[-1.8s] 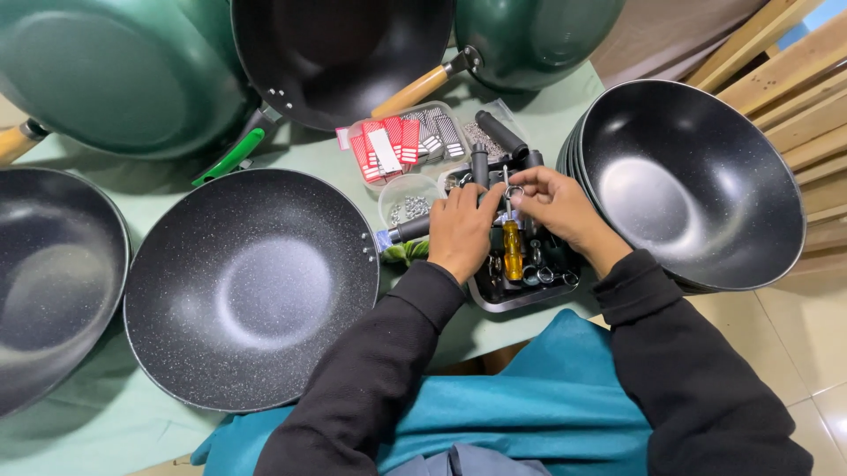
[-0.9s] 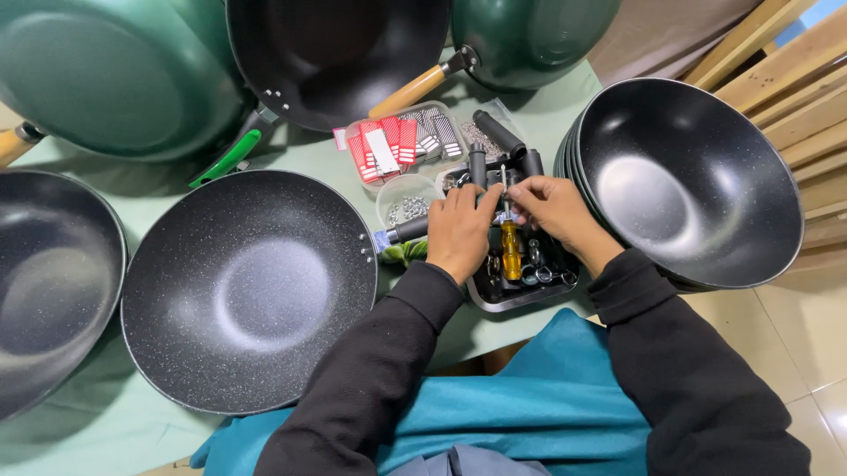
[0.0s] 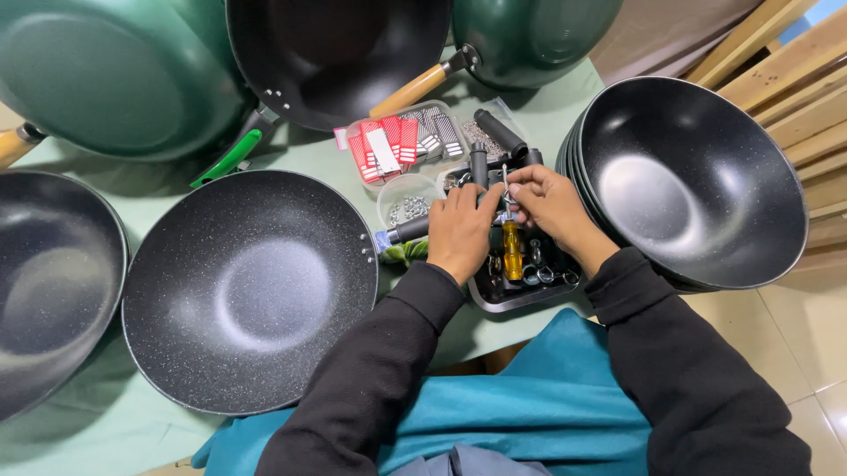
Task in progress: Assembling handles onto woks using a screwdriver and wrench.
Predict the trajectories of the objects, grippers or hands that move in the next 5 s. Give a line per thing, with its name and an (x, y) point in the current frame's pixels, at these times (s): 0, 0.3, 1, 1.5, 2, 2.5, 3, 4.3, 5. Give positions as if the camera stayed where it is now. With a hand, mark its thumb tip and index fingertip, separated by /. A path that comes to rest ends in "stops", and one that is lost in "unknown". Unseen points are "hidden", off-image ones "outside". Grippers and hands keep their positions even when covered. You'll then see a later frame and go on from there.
right hand: (513, 189)/(509, 179) (511, 206)/(508, 186) (512, 194)/(508, 191) (508, 203)/(508, 187) (513, 193)/(510, 182) (513, 186)/(509, 203) (509, 200)/(508, 191) (514, 190)/(508, 194) (512, 189)/(509, 195)

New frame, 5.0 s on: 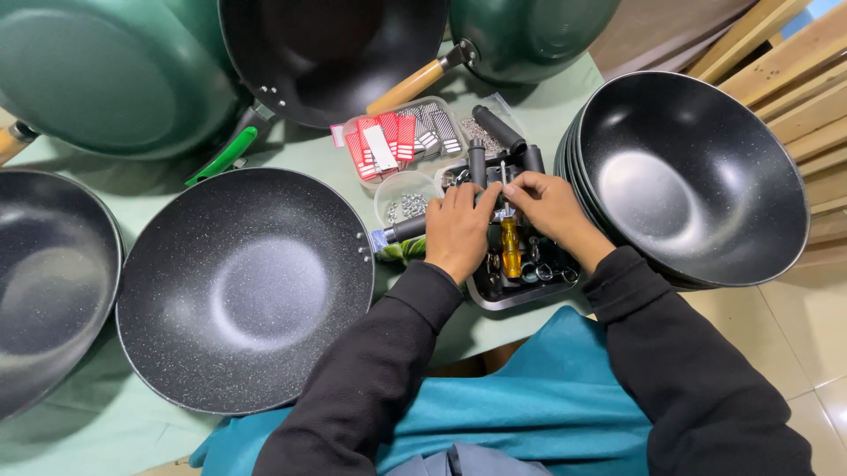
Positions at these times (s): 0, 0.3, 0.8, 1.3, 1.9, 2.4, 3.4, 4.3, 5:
left hand: (492, 208)/(496, 188) (491, 210)/(492, 185) (444, 216)/(437, 185) (386, 244)/(380, 229) (388, 238)/(381, 228) (387, 243)/(382, 225) stops
right hand: (511, 187)/(507, 192) (505, 186)/(499, 185) (507, 185)/(503, 189) (507, 186)/(500, 188) (509, 178)/(500, 173) (509, 197)/(503, 175) (500, 177)/(502, 193) stops

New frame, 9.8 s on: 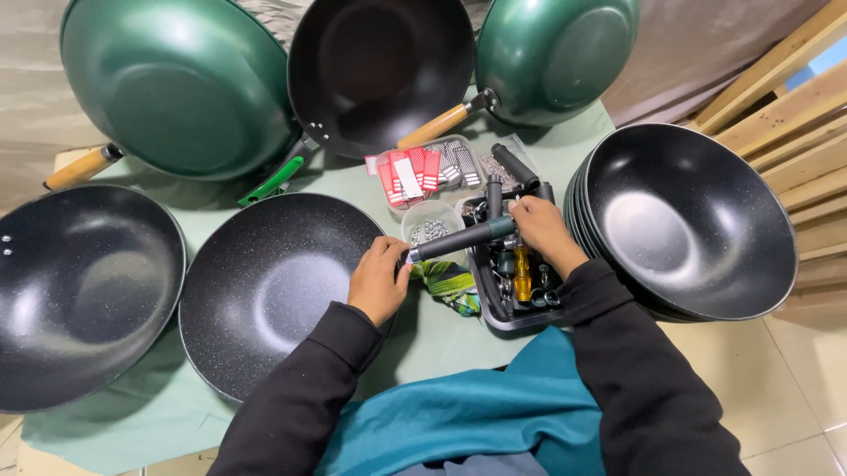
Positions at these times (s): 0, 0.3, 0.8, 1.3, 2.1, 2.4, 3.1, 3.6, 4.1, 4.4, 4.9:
left hand: (409, 267)/(408, 249) (411, 274)/(407, 250) (410, 278)/(401, 248) (411, 279)/(389, 244) (410, 277)/(399, 253) stops
right hand: (511, 204)/(512, 220) (516, 205)/(511, 216) (515, 205)/(518, 223) (517, 212)/(513, 218) (517, 208)/(516, 219) (516, 213)/(511, 225) (517, 217)/(515, 223) (516, 206)/(512, 220) (517, 205)/(510, 220) (517, 222)/(515, 222) (520, 206)/(513, 217)

